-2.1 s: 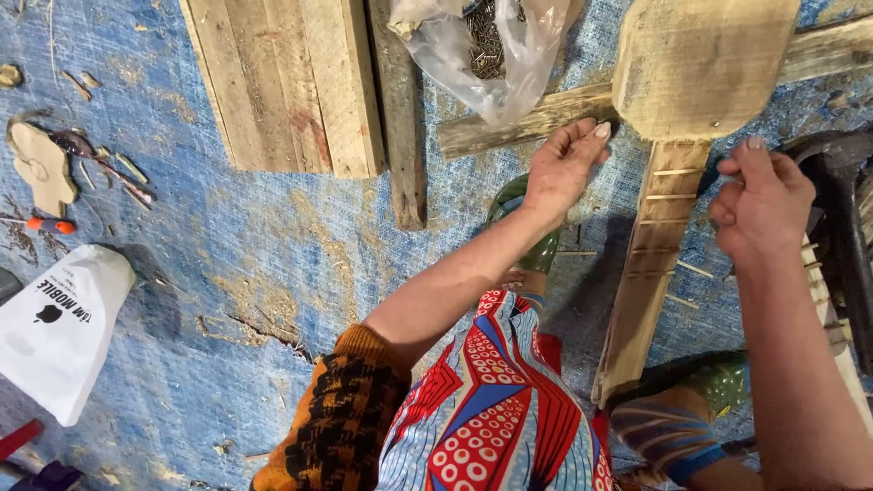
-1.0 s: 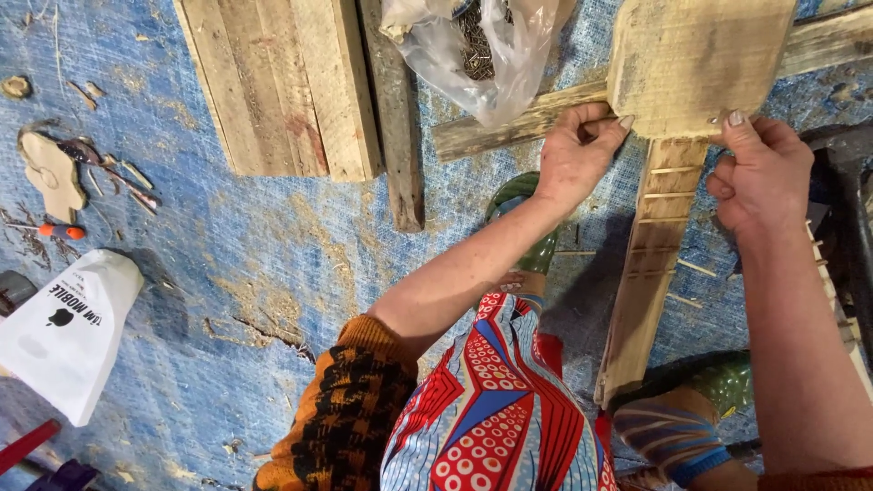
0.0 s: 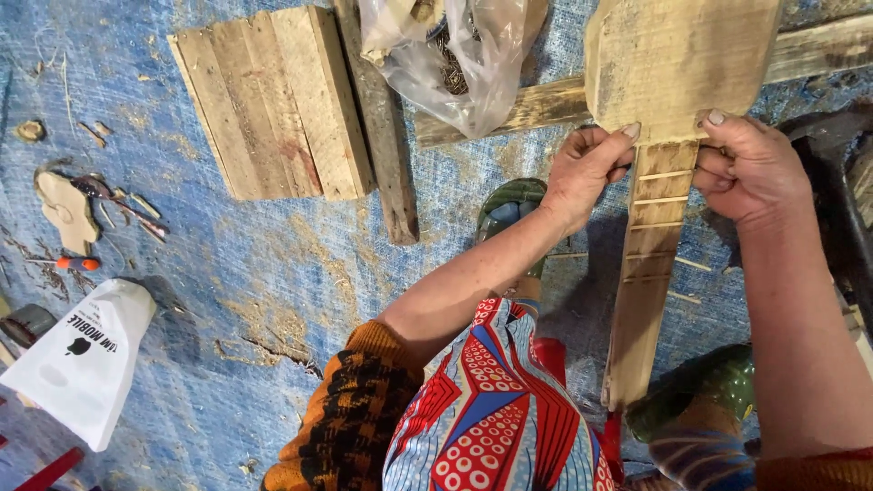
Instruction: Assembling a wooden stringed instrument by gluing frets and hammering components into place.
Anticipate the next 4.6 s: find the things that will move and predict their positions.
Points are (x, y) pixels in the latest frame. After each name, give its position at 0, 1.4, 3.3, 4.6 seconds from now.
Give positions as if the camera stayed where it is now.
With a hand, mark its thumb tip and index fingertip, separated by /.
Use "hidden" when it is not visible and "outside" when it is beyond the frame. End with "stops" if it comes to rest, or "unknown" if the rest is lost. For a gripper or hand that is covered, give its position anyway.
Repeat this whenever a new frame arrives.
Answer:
wooden instrument neck with attached body panel: (659, 205) (628, 184) (639, 191) (664, 187)
octagonal wooden panel: (678, 61) (709, 81) (840, 88) (840, 88)
left hand: (630, 133)/(613, 150) (610, 131)/(659, 140) (589, 138)/(578, 128) (626, 178)/(627, 151)
right hand: (714, 117)/(714, 123) (735, 137)/(719, 115) (819, 106)/(801, 133) (625, 195)/(696, 144)

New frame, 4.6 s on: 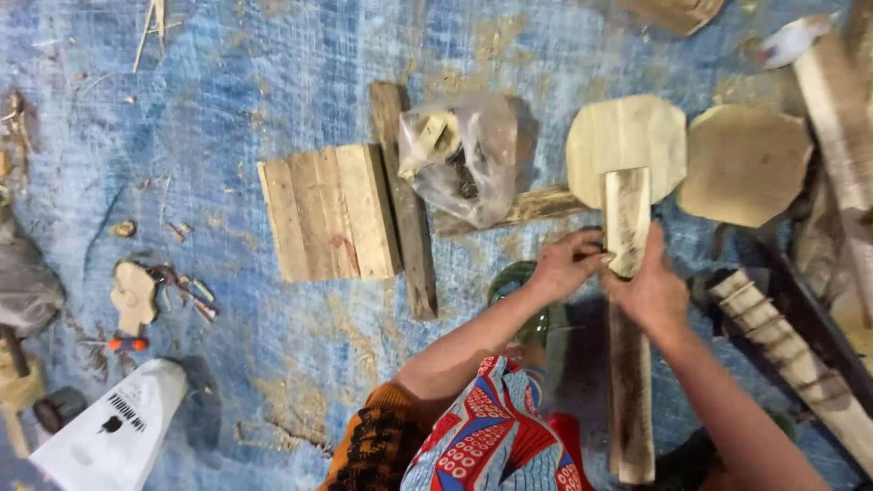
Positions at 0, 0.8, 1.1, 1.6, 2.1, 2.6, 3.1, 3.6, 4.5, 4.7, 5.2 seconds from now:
wooden instrument neck with attached body panel: (628, 259) (619, 277) (609, 271) (615, 279) stops
octagonal wooden panel: (743, 165) (743, 165) (743, 165) (742, 180) (787, 156) (620, 187) (615, 187) (614, 178) stops
left hand: (599, 255)/(598, 234) (600, 279)/(593, 246) (580, 267)/(579, 250) (555, 241)/(557, 221) (550, 236)/(550, 217) (565, 223)/(563, 210) (573, 221)/(563, 212) (574, 213)/(567, 208) (573, 210)/(561, 203) (566, 211)/(557, 207) (584, 331)/(587, 322)
right hand: (599, 268)/(651, 225) (746, 223)/(776, 228) (758, 199)/(790, 204) (765, 190)/(773, 198) (804, 192)/(819, 196) (677, 183)/(687, 192) (666, 183)/(672, 191) (663, 176)/(674, 182) (640, 204)/(659, 210) (636, 198)/(655, 207) (645, 210)/(655, 209)

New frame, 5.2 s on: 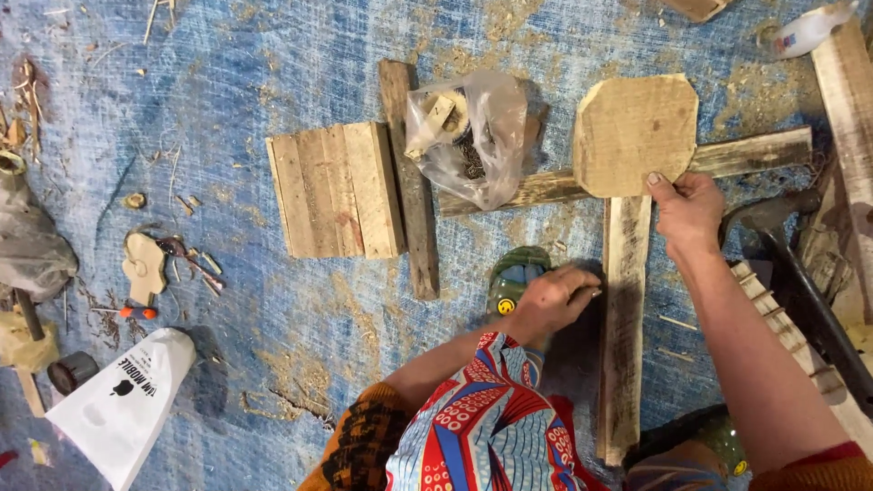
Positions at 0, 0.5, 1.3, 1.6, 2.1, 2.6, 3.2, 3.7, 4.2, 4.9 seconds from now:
left hand: (591, 292)/(595, 283) (591, 288)/(594, 279) (634, 165)/(652, 146) (640, 175)/(654, 149) (623, 174)/(651, 149) (619, 179)/(648, 150) (618, 182)/(640, 156) (616, 181)/(641, 156) (620, 178)/(635, 160) (622, 188)/(638, 160)
right hand: (656, 181)/(667, 180) (653, 176)/(665, 182) (658, 184)/(669, 180) (671, 176)/(677, 181) (663, 169)/(680, 155) (681, 169)/(689, 164) (710, 140)/(703, 138) (674, 109)/(667, 115) (697, 158)/(704, 140) (653, 185)/(663, 166)

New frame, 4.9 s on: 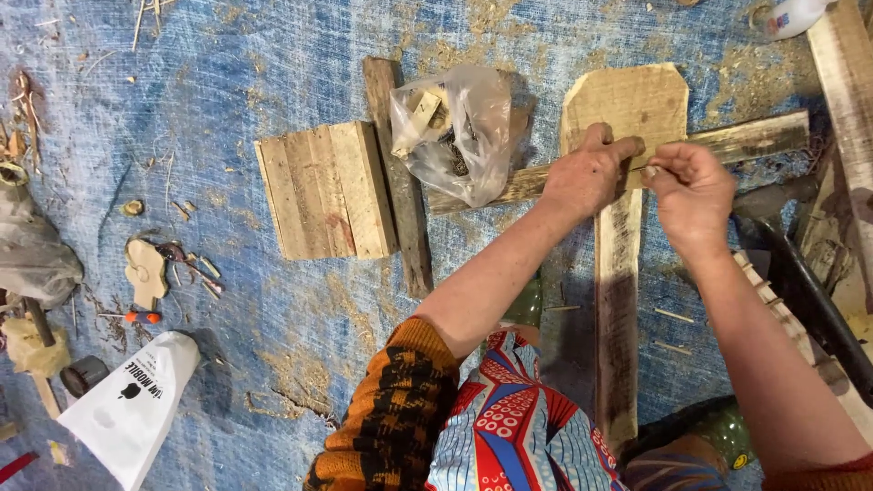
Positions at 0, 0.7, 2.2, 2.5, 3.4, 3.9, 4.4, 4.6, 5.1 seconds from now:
claw hammer with dark handle: (794, 269) (794, 269) (794, 269) (794, 269) (794, 269) (794, 269) (794, 269) (794, 269) (789, 247)
small metal nail: (641, 168) hidden (624, 178) (622, 179) (621, 175) stops
left hand: (619, 178)/(635, 148) (619, 174)/(631, 153) (613, 172)/(619, 161) (615, 182)/(618, 161) (614, 173)/(618, 163) (617, 173)/(620, 157) (617, 178)/(622, 161) stops
right hand: (651, 175)/(661, 154) (643, 174)/(638, 155) (633, 180)/(633, 174) (638, 182)/(634, 173) (639, 181)/(636, 172) (637, 181)/(639, 173) (640, 181)/(639, 172) (692, 181)/(700, 166) (771, 248)/(797, 243)

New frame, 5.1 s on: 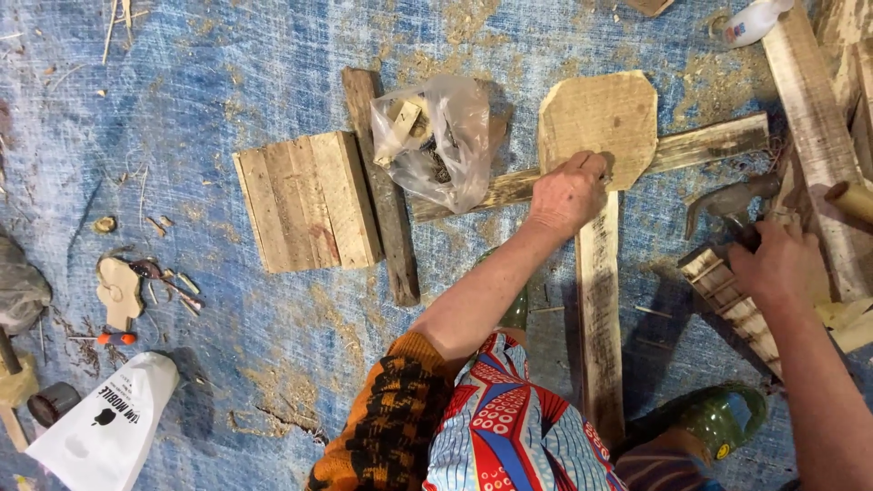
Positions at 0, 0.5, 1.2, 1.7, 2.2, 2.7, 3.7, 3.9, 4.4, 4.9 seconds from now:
claw hammer with dark handle: (757, 245) (680, 251) (659, 243) (659, 244) (664, 241) (657, 250) (654, 240) stops
left hand: (590, 178)/(604, 167) (593, 188)/(603, 165) (597, 185)/(606, 165) (598, 185)/(608, 164) (595, 186)/(606, 164) (598, 187)/(607, 165) (588, 176)/(594, 136) (589, 181)/(593, 140) (588, 180)/(589, 143) (578, 177)/(582, 119)
right hand: (740, 247)/(763, 241) (656, 233)/(661, 230) (632, 227)/(641, 226) (634, 225)/(639, 229) (635, 225)/(641, 232) (632, 221)/(642, 233) (629, 217)/(632, 224) (629, 216)/(632, 222) stops

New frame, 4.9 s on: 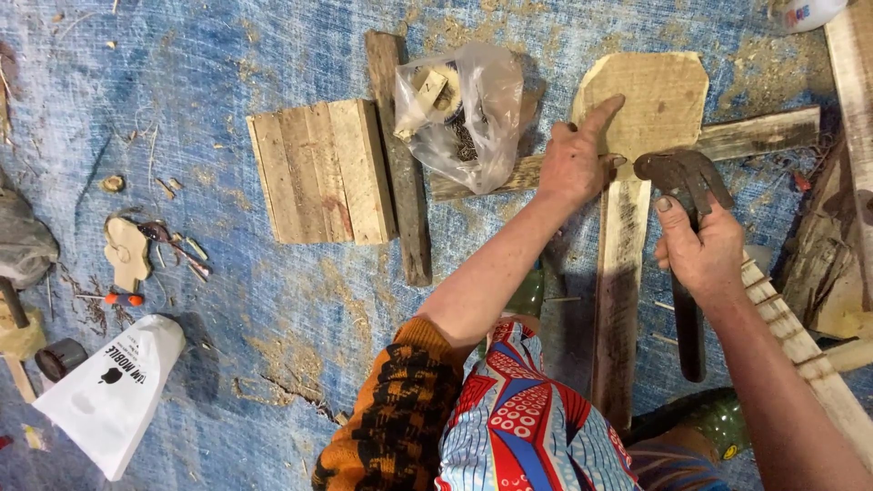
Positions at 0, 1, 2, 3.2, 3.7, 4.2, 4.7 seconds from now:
claw hammer with dark handle: (687, 236) (688, 234) (676, 241) (696, 228) (699, 226) (708, 226) (718, 228)
right hand: (661, 206)/(663, 208) (670, 202)/(675, 180) (661, 208)/(663, 209) (679, 188)/(679, 176) (686, 193)/(686, 172) (694, 193)/(692, 168) (702, 194)/(706, 164)

